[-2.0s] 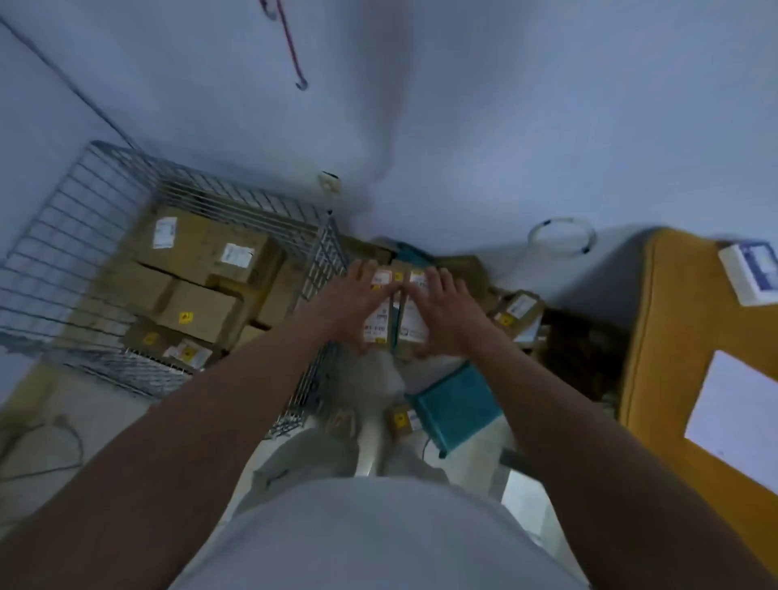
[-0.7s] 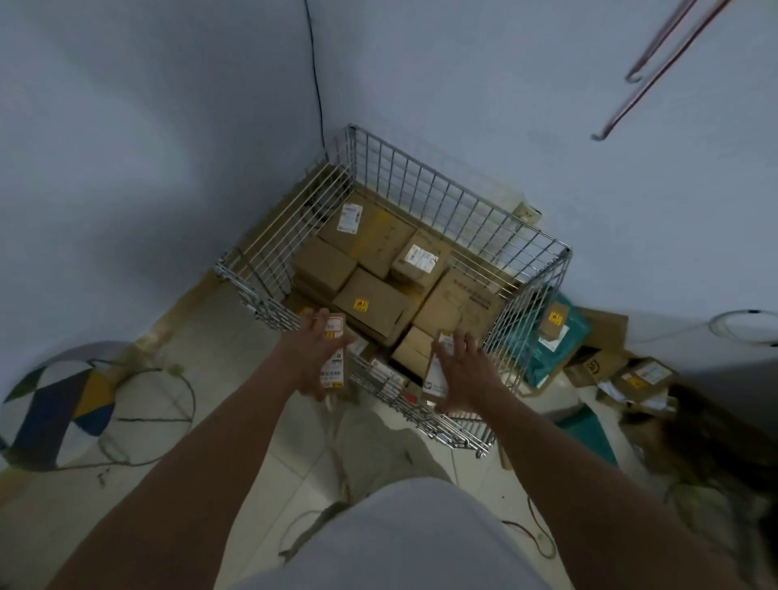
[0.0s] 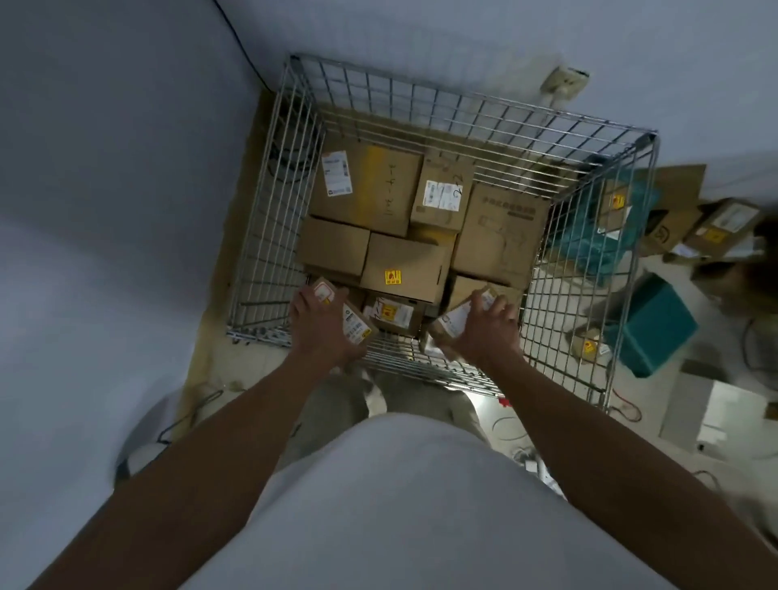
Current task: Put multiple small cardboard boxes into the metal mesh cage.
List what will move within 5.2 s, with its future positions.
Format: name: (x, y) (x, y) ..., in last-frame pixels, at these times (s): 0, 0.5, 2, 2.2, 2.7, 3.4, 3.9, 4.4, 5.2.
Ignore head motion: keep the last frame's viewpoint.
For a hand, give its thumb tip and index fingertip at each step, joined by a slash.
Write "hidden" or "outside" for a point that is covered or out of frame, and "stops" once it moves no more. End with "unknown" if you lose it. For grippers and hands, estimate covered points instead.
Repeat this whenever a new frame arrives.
small cardboard box with white label and yellow sticker: (343, 314) (332, 304) hidden (327, 293) stops
small cardboard box with white label: (464, 316) (388, 325) (398, 318) stops
left hand: (370, 348)/(341, 287) (353, 320)/(328, 286) (358, 329)/(357, 287) (379, 366)/(388, 324) (468, 540)/(480, 496) (641, 525)/(633, 484) (765, 434)/(745, 395) outside outside
right hand: (431, 339)/(482, 293) (371, 312)/(421, 315) (363, 340)/(384, 336) (389, 396)/(408, 395) outside outside outside outside outside

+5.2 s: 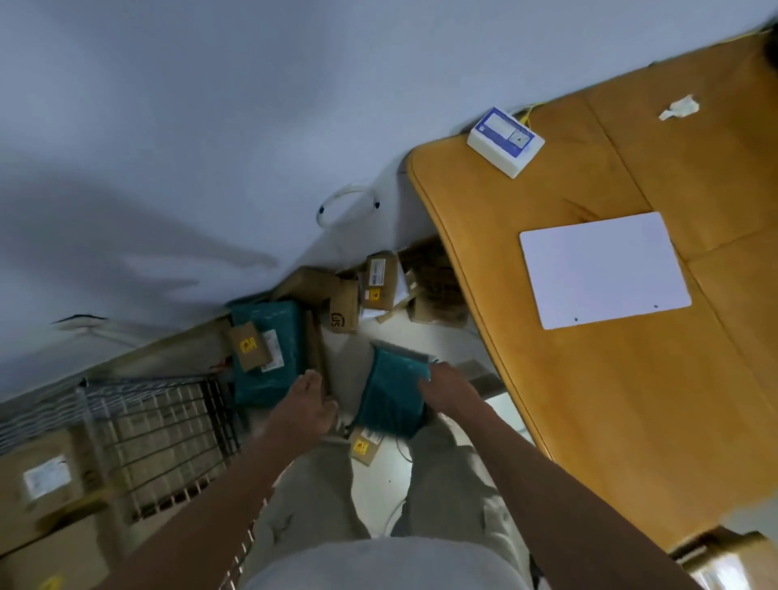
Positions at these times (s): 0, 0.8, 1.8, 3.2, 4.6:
plain cardboard box with printed stamp: (343, 305) (343, 305) (333, 331) outside outside
flat cardboard box with barcode label and yellow sticker: (379, 281) (380, 282) (379, 321) hidden hidden
left hand: (333, 399)/(317, 371) (354, 322)/(321, 314) (334, 334)/(307, 339) outside outside
right hand: (421, 379)/(427, 385) (377, 300)/(393, 295) (380, 325)/(391, 329) outside outside

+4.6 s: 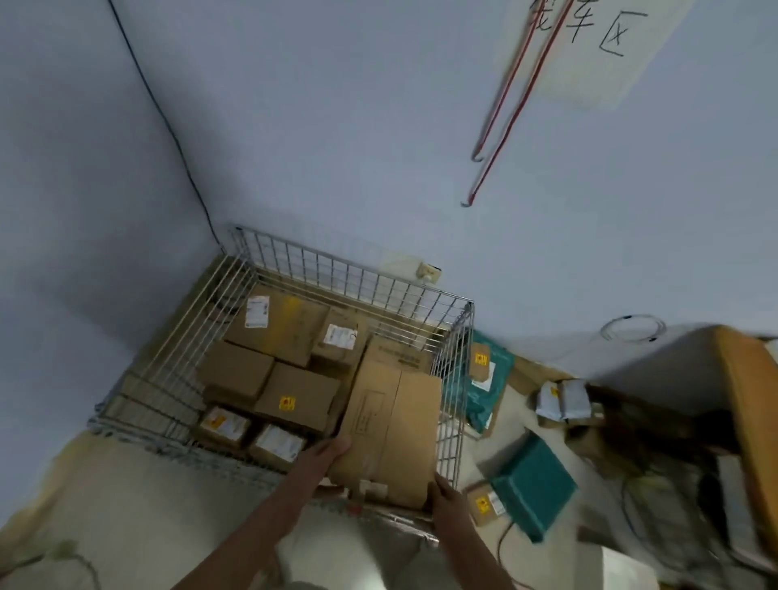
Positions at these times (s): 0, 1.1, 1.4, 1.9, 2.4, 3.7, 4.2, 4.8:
plain cardboard box with printed stamp: (389, 432) (265, 359) (297, 371) (323, 391) (376, 408) (365, 426) stops
flat cardboard box with barcode label and yellow sticker: hidden (360, 438) (339, 466) (353, 474) stops
left hand: (353, 442)/(347, 445) (238, 359)/(232, 368) (275, 376)/(267, 385) (302, 395)/(295, 387) (373, 445)/(363, 434) (339, 482)/(358, 466) (345, 442)/(348, 427) (386, 490)/(390, 472)
right hand: (430, 482)/(420, 475) (380, 448)/(383, 444) (364, 455)/(358, 444) (364, 401)/(358, 406) (390, 407)/(401, 398) (384, 423)/(367, 403) (384, 449)/(385, 434) (421, 523)/(424, 517)

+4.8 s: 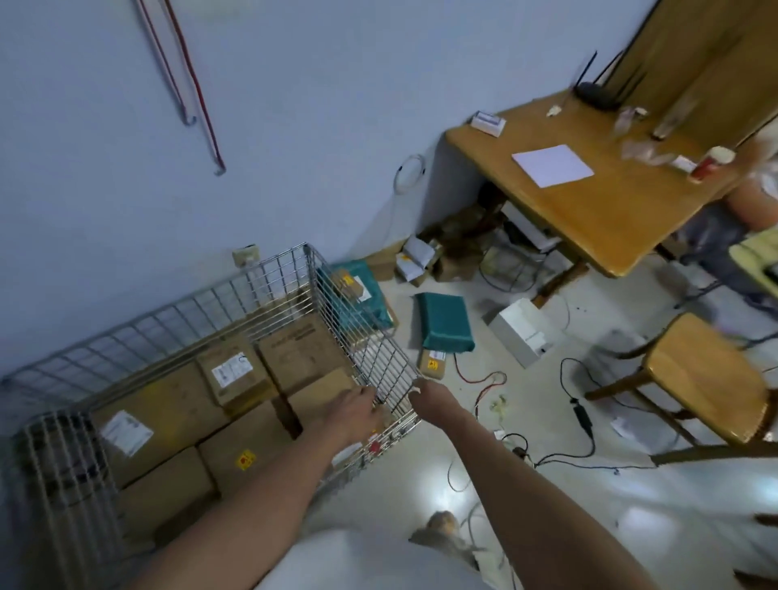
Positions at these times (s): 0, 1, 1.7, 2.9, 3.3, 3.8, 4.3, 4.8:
white plastic mailer with yellow sticker: (415, 258) (415, 258) (415, 258) (411, 256) (421, 257) (431, 215) (473, 188) (447, 263)
slim taped cardboard box: hidden (432, 265) (432, 265) (426, 269) (441, 266) (450, 213) (490, 189) (479, 256)
left hand: (380, 403)/(371, 394) (500, 342)/(478, 338) (480, 240)/(472, 247) (411, 269)/(406, 279) (425, 264)/(419, 276) (444, 235)/(427, 235) (483, 210)/(457, 216) (463, 290)/(422, 299)
right hand: (416, 394)/(414, 391) (548, 325)/(539, 323) (531, 236)/(528, 241) (418, 250)/(433, 243) (433, 249)/(435, 253) (449, 209)/(453, 206) (497, 176)/(495, 183) (484, 250)/(482, 253)

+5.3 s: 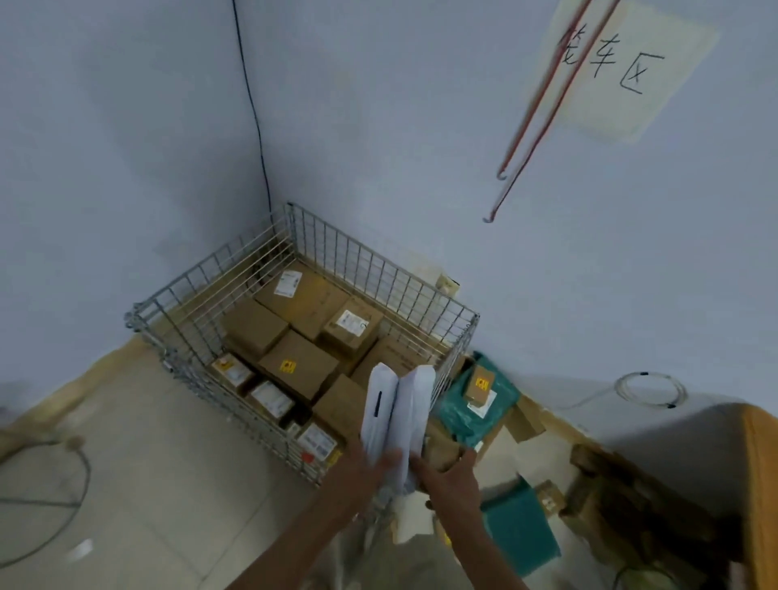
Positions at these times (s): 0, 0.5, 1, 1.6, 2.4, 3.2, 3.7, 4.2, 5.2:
white plastic mailer with yellow sticker: (396, 420) (310, 336) (275, 318) (260, 323) (328, 352) (343, 403) (360, 405) (347, 411) (347, 413)
slim taped cardboard box: (440, 448) (344, 363) (292, 365) (272, 383) stops
left hand: (407, 447)/(372, 434) (335, 359)/(314, 366) (273, 321)/(267, 328) (254, 324)/(252, 335) (317, 353)/(316, 362) (328, 417)/(327, 413) (342, 428)/(348, 417) (317, 402)/(313, 397) (348, 436)/(367, 423)
right hand: (404, 450)/(448, 450) (321, 363)/(359, 361) (300, 376)/(306, 382) (279, 390)/(292, 392) (320, 353)/(329, 358) (333, 400)/(355, 411) (378, 409)/(367, 416) (367, 428)/(371, 437) (372, 488)/(381, 496)

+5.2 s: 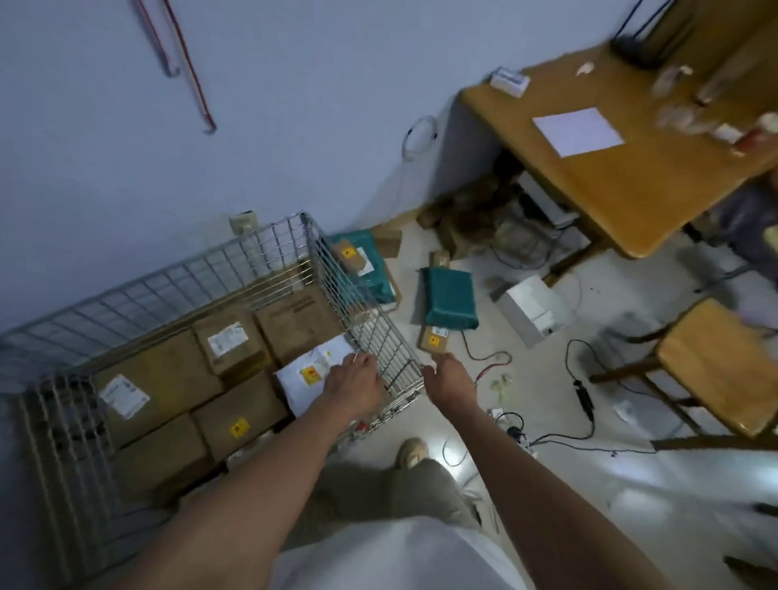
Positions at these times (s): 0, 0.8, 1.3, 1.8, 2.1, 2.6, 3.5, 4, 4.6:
small brown box with yellow sticker: (349, 255) (349, 255) (349, 255) (349, 255) (349, 255) (349, 255) (352, 248) (413, 169) (451, 208)
tiny taped cardboard box: (440, 259) (440, 259) (440, 259) (440, 259) (440, 259) (440, 259) (430, 234) (451, 149) (477, 172)
left hand: (378, 372)/(370, 352) (512, 338)/(493, 321) (507, 257)/(495, 253) (477, 227)/(467, 228) (473, 209)/(463, 210) (382, 231)/(359, 233) (367, 256)/(348, 250) (431, 179)/(405, 169) (467, 206)/(442, 226)
right hand: (428, 367)/(432, 363) (568, 339)/(571, 340) (564, 257)/(567, 258) (536, 216)/(534, 219) (523, 206)/(520, 213) (461, 235)/(460, 237) (426, 243)/(435, 224) (451, 163)/(451, 150) (480, 180)/(465, 171)

